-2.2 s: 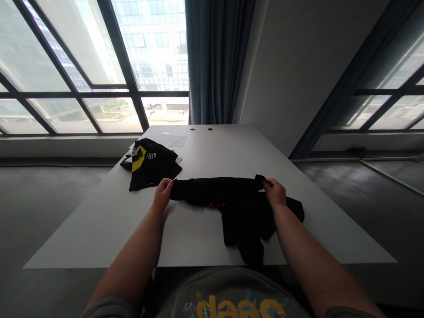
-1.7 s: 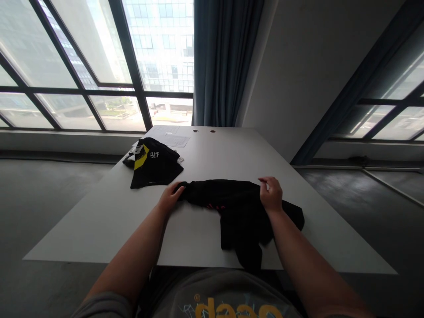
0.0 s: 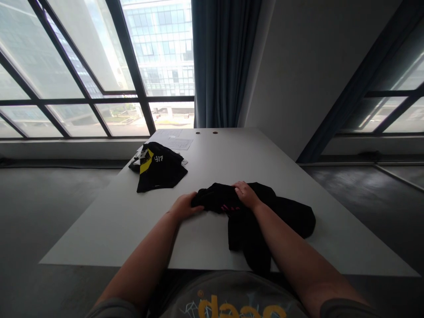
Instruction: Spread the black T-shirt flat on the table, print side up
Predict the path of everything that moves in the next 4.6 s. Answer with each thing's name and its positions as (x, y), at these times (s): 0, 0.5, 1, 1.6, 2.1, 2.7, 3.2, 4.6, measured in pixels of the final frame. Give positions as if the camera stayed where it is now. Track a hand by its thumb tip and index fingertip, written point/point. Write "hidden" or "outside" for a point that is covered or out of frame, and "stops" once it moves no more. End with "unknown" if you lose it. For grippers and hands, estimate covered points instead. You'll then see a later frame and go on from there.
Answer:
left hand: (203, 208)/(199, 200) (192, 199)/(193, 196) (190, 189)/(188, 187) (197, 203)/(199, 184) (195, 201)/(197, 185) (185, 186)/(180, 177) (170, 183)/(164, 174) (206, 207)/(207, 200)
right hand: (236, 188)/(230, 188) (243, 189)/(242, 187) (248, 187)/(247, 185) (244, 190)/(248, 190) (239, 195)/(237, 190) (252, 188)/(250, 185) (263, 184)/(261, 180) (253, 190)/(252, 185)

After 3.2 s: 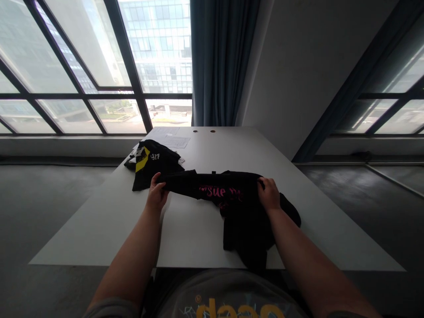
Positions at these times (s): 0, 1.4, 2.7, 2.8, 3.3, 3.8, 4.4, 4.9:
left hand: (166, 182)/(160, 172) (203, 205)/(204, 199) (183, 188)/(178, 195) (183, 189)/(179, 192) (185, 202)/(195, 200) (200, 187)/(199, 190) (214, 189)/(212, 179) (219, 196)/(223, 189)
right hand: (259, 183)/(257, 179) (249, 189)/(249, 184) (250, 184)/(251, 186) (250, 185)/(251, 187) (254, 194)/(257, 202) (243, 193)/(244, 192) (233, 189)/(232, 180) (229, 196)/(223, 187)

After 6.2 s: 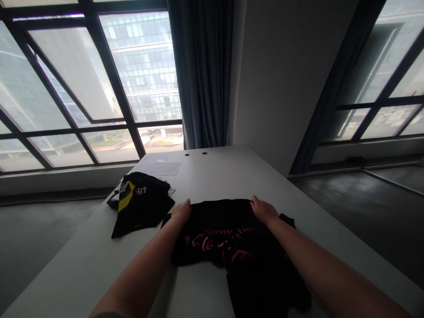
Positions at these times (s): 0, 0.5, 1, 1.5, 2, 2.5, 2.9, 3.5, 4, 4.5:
black T-shirt with pink lettering: (236, 249) (230, 241) (230, 235) (229, 231) stops
left hand: (190, 207)/(189, 205) (194, 195)/(191, 196) (196, 185)/(194, 186) (196, 182)/(194, 183) (198, 183)/(201, 184) (203, 187)/(200, 184) (206, 185)/(200, 183) (209, 187)/(201, 182) (210, 186)/(209, 183) (213, 184)/(209, 185)
right hand: (252, 203)/(252, 202) (247, 192)/(251, 194) (245, 184)/(247, 185) (243, 180)/(245, 181) (242, 180)/(243, 181) (241, 184)/(243, 183) (247, 180)/(247, 181) (244, 182)/(245, 182) (240, 185)/(238, 182) (233, 183)/(230, 184)

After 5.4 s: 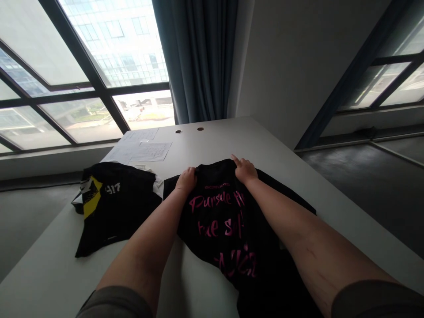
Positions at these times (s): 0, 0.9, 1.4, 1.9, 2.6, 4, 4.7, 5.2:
left hand: (194, 176)/(196, 172) (202, 176)/(195, 169) (202, 175)/(195, 169) (201, 176)/(195, 169) (200, 176)/(195, 169) (201, 170)/(195, 164) (198, 171)/(196, 168) (203, 189)/(206, 189)
right hand: (238, 168)/(232, 158) (233, 172)/(231, 167) (262, 202)/(258, 189) (255, 183)/(255, 173) (256, 170)/(257, 169) (251, 161)/(252, 161) (247, 164)/(246, 160) (251, 164)/(249, 161)

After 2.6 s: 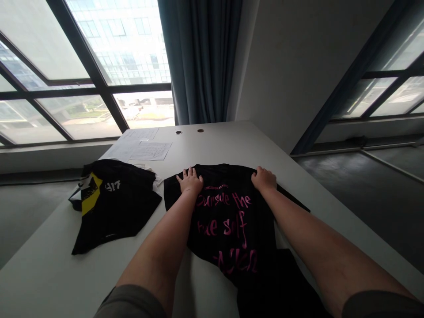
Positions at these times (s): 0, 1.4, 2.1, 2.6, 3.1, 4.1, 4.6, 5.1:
left hand: (200, 176)/(195, 169) (201, 170)/(195, 164) (199, 171)/(196, 168) (203, 188)/(206, 188) (217, 261)/(220, 246) (210, 244)/(213, 241) (204, 241)/(203, 238) (191, 235)/(197, 226)
right hand: (255, 172)/(256, 171) (250, 163)/(251, 163) (246, 165)/(245, 161) (250, 166)/(248, 163) (252, 208)/(244, 208) (239, 247)/(248, 256) (254, 229)/(265, 240) (256, 223)/(260, 232)

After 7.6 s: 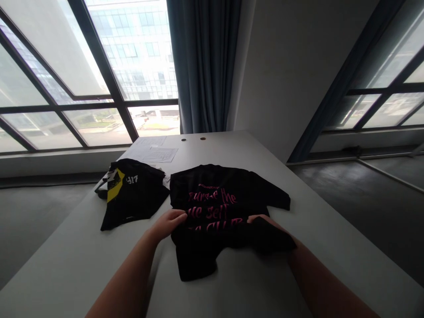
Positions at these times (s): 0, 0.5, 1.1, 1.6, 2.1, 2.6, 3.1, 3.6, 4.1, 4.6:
black T-shirt with pink lettering: (222, 218) (223, 219) (223, 225) (228, 234) (230, 233) (230, 232) (231, 231) (232, 231) (239, 228) (240, 227)
left hand: (189, 214)/(180, 225) (203, 226)/(202, 221) (211, 249)/(210, 250) (223, 244)/(220, 244) (216, 192)/(208, 181) (204, 192)/(197, 184) (203, 192)/(197, 184) (199, 193)/(191, 186) (184, 198)/(177, 191) (194, 198)/(192, 188)
right hand: (251, 221)/(251, 228) (238, 237)/(236, 239) (241, 230)/(243, 232) (254, 210)/(255, 214) (277, 192)/(281, 187) (280, 188)/(281, 188) (280, 189)/(280, 182) (294, 191)/(296, 181) (301, 184)/(296, 176) (279, 190)/(276, 182)

